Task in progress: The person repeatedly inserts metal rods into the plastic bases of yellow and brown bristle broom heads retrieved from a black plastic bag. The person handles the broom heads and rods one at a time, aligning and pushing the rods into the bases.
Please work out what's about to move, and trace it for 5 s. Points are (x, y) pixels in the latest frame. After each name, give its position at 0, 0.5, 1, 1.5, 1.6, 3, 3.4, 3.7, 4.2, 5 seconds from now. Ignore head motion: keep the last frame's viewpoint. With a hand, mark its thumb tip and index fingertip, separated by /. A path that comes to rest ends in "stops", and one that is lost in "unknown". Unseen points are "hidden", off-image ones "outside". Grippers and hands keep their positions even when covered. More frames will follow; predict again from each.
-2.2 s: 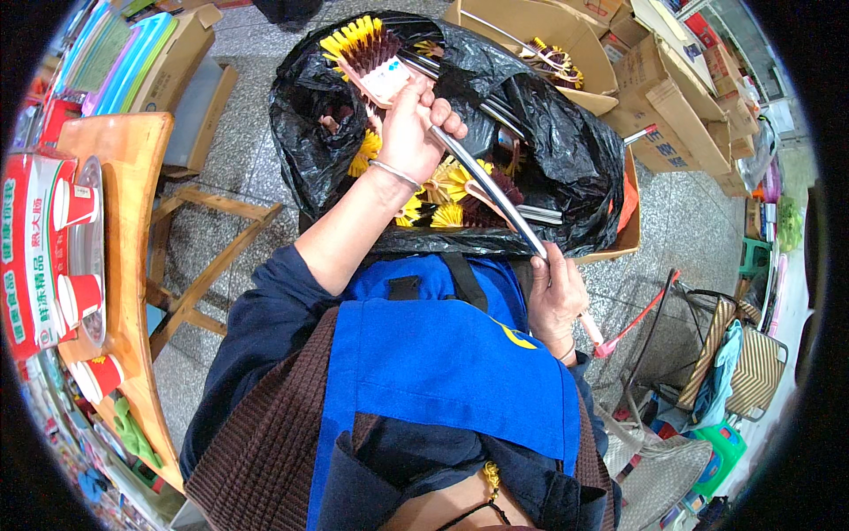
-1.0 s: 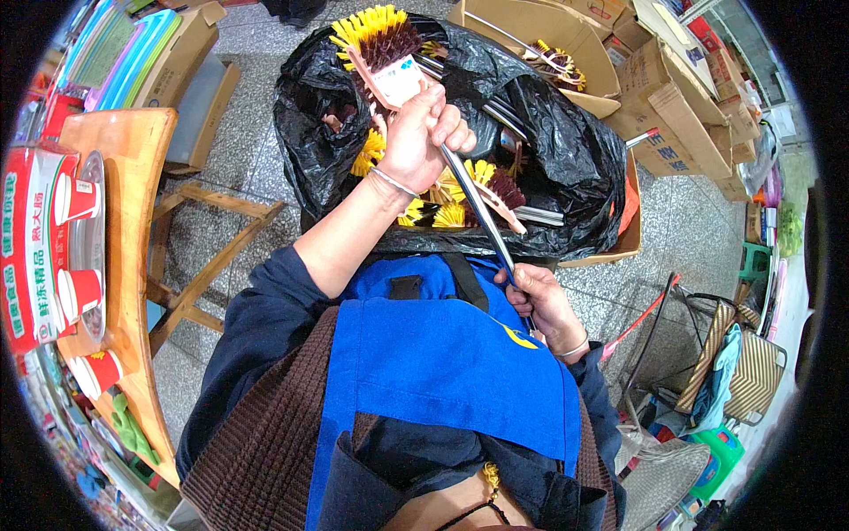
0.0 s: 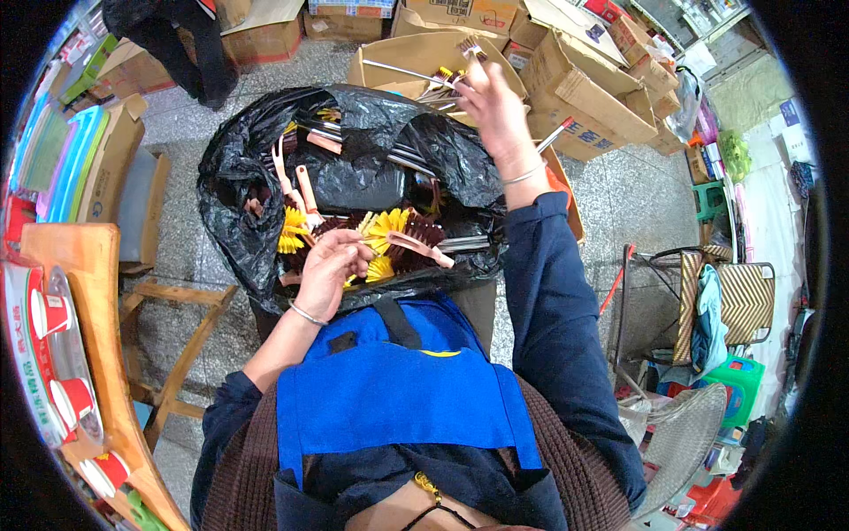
yellow and brown bristle brush head: (409, 239) (409, 239) (396, 234) (389, 231) (380, 228) (299, 220) (300, 209) (321, 193) (379, 198) (272, 179)
shiny metal rod: (464, 243) (464, 243) (464, 243) (464, 243) (464, 243) (469, 237) (441, 225) (459, 184) (413, 155) (405, 193)
left hand: (351, 249)/(357, 238) (341, 248)/(347, 238) (339, 248)/(344, 239) (361, 254)/(374, 246) (349, 241)/(382, 241) (254, 220)/(303, 208) (255, 212)/(300, 199) (268, 193)/(318, 179) (349, 195)/(378, 185) (247, 179)/(271, 157)
right hand: (482, 74)/(460, 81) (431, 215)/(424, 207) (417, 256)/(431, 211) (408, 254)/(408, 219) (401, 260)/(394, 231) (513, 251)/(513, 235) (494, 270)/(496, 255) (455, 265)/(455, 256) (406, 244)/(409, 240) (454, 263)/(454, 251)

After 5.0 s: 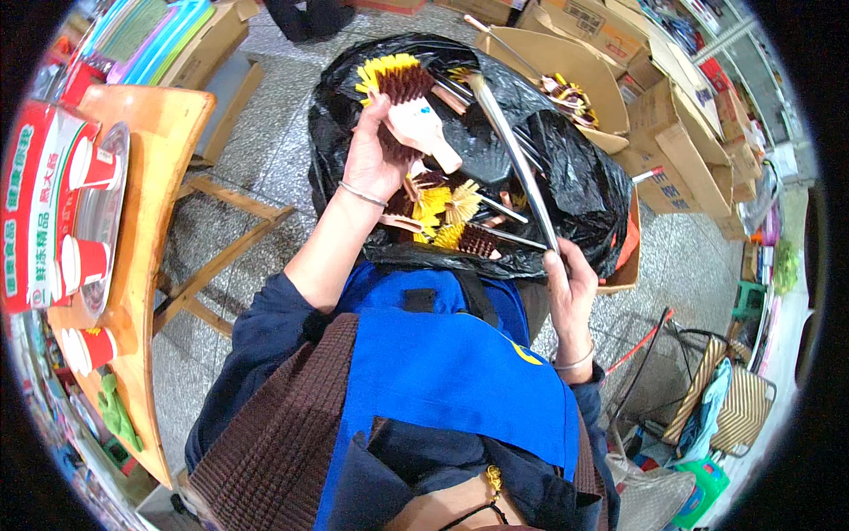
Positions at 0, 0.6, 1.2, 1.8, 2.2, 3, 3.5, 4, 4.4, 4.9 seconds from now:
yellow and brown bristle brush head: (405, 109) (368, 94) (371, 94) (428, 114) (474, 138) (459, 135) (452, 112) (450, 101) (451, 105) (425, 114)
shiny metal rod: (523, 173) (486, 206) (493, 210) (514, 232) (528, 248) (508, 245) (520, 234) (521, 231) (521, 245) (520, 238)
left hand: (380, 99)/(406, 90) (339, 84)/(366, 75) (347, 87)/(369, 75) (421, 113)/(428, 109) (472, 139)/(477, 143) (474, 156)/(478, 169) (479, 146)/(490, 155) (479, 138)/(489, 145) (485, 147)/(494, 154) (460, 129)/(467, 152)
right hand: (544, 254)/(547, 244) (529, 273)/(534, 262) (533, 274)/(544, 258) (540, 298)/(536, 294) (541, 309)/(541, 310) (525, 299)/(528, 295) (537, 295)/(545, 283) (531, 295)/(542, 281) (530, 298)/(521, 301) (539, 289)/(548, 278)

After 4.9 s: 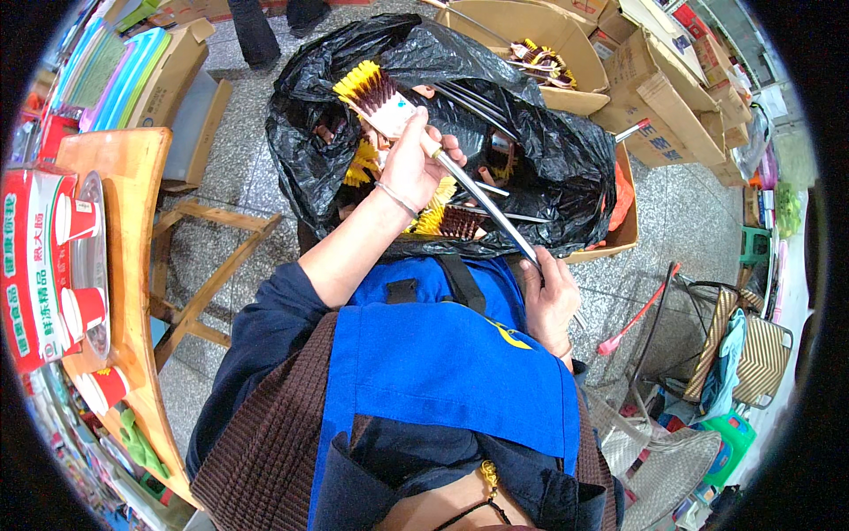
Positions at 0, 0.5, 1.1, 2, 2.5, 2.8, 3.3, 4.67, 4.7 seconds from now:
yellow and brown bristle brush head: (381, 104) (381, 86) (369, 89) (395, 117) (412, 142) (316, 91) (343, 78) (335, 49) (332, 52)
shiny metal rod: (496, 215) (483, 215) (480, 211) (494, 258) (494, 268) (457, 211) (484, 219) stops
left hand: (420, 112)/(431, 134) (431, 111)/(437, 132) (422, 105)/(426, 129) (448, 143)/(446, 171) (458, 166)/(452, 200) (366, 95)/(364, 123) (387, 81)/(375, 109) (381, 63)/(375, 93) (380, 66)/(375, 95)
right hand: (528, 265)/(536, 252) (512, 273)/(508, 261) (511, 263)/(508, 253) (530, 207)/(527, 189) (481, 70)/(501, 50) (482, 240)/(477, 227) (514, 270)/(526, 260) (526, 288)/(514, 289) (526, 288)/(519, 285)

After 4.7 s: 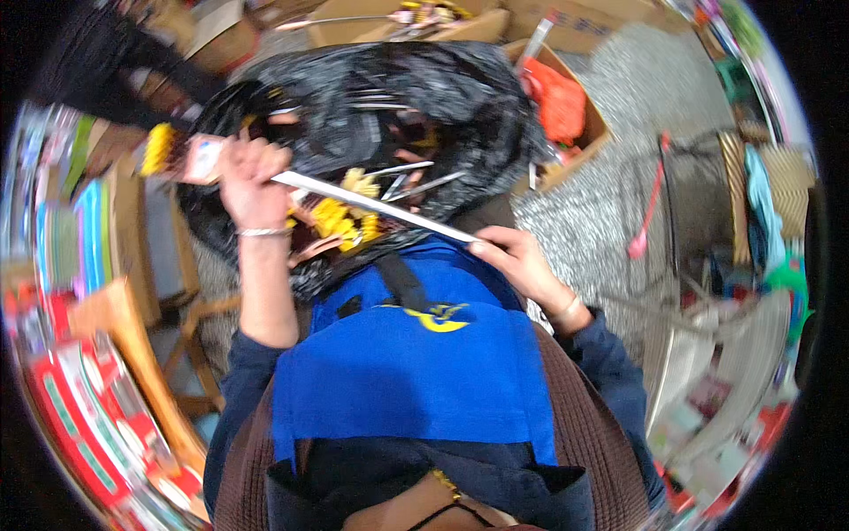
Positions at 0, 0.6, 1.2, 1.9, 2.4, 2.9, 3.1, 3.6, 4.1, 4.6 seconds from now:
yellow and brown bristle brush head: (186, 157) (212, 160) (205, 166) (240, 157) (244, 163) (237, 165) (225, 166) (225, 168) (226, 156) (226, 159)
left hand: (229, 138)/(237, 164) (256, 150)/(271, 164) (249, 150)/(263, 167) (284, 149)/(299, 165) (280, 154)/(299, 143) (282, 153)/(298, 161) (281, 154)/(297, 175) (274, 150)/(288, 169) stops
right hand: (476, 249)/(473, 247) (493, 248)/(487, 262) (486, 265)/(482, 257) (465, 232)/(455, 207) (445, 232)/(431, 205) (443, 229)/(431, 202) (442, 233)/(434, 210) (445, 213)/(434, 187) (426, 236)/(420, 232) (427, 241)/(420, 232)

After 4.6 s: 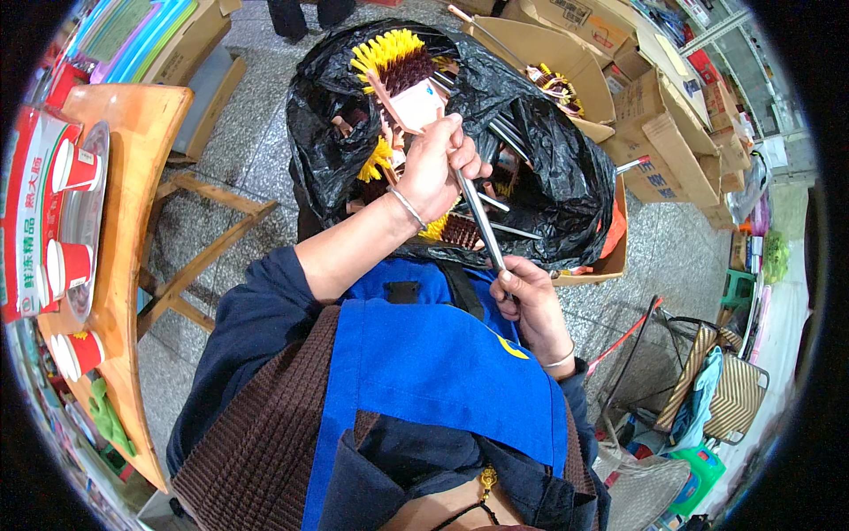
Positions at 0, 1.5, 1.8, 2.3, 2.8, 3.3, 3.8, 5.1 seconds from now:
yellow and brown bristle brush head: (402, 81) (385, 74) (394, 88) (383, 86) (380, 90) (386, 85) (379, 85) (366, 92)
shiny metal rod: (484, 228) (478, 226) (501, 222) (484, 225) (490, 222) (487, 216) (494, 212) (495, 211)
left hand: (454, 113)/(454, 142) (437, 104)/(436, 126) (443, 116)/(443, 135) (433, 111)/(433, 132) (433, 116)/(434, 137) (438, 111)/(441, 129) (415, 93)/(437, 107) (409, 100)/(415, 122)
right hand: (500, 273)/(493, 262) (501, 275)/(491, 267) (522, 266)/(531, 245) (501, 270)/(505, 253) (511, 269)/(514, 251) (510, 261)/(514, 252) (522, 260)/(532, 248) (524, 258)/(535, 238)

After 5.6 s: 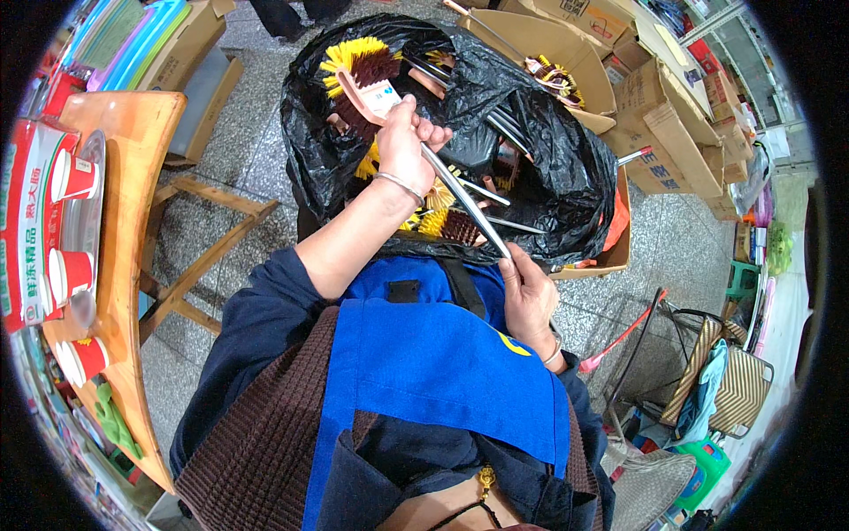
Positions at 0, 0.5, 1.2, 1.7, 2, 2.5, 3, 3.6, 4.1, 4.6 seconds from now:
yellow and brown bristle brush head: (366, 82) (377, 71) (361, 81) (366, 91) (364, 85) (373, 73) (390, 60) (386, 60) (368, 51) (383, 60)
shiny metal rod: (475, 212) (475, 207) (493, 198) (488, 217) (478, 217) (472, 217) (474, 227) (476, 205) (486, 200) (473, 214)
left hand: (408, 95)/(412, 120) (419, 87)/(424, 112) (404, 88)/(409, 108) (413, 101)/(415, 121) (412, 101)/(413, 121) (421, 96)/(420, 122) (438, 92)/(430, 124) (422, 78)/(445, 85) (406, 65)/(417, 99) (428, 83)/(423, 111)
right hand: (503, 261)/(506, 244) (508, 256)/(494, 255) (536, 260)/(550, 243) (525, 273)/(532, 263) (514, 278)/(516, 271) (507, 282)/(494, 288) (506, 284)/(487, 299) (509, 274)/(497, 272) (525, 273)/(530, 264) (504, 288)/(493, 293)

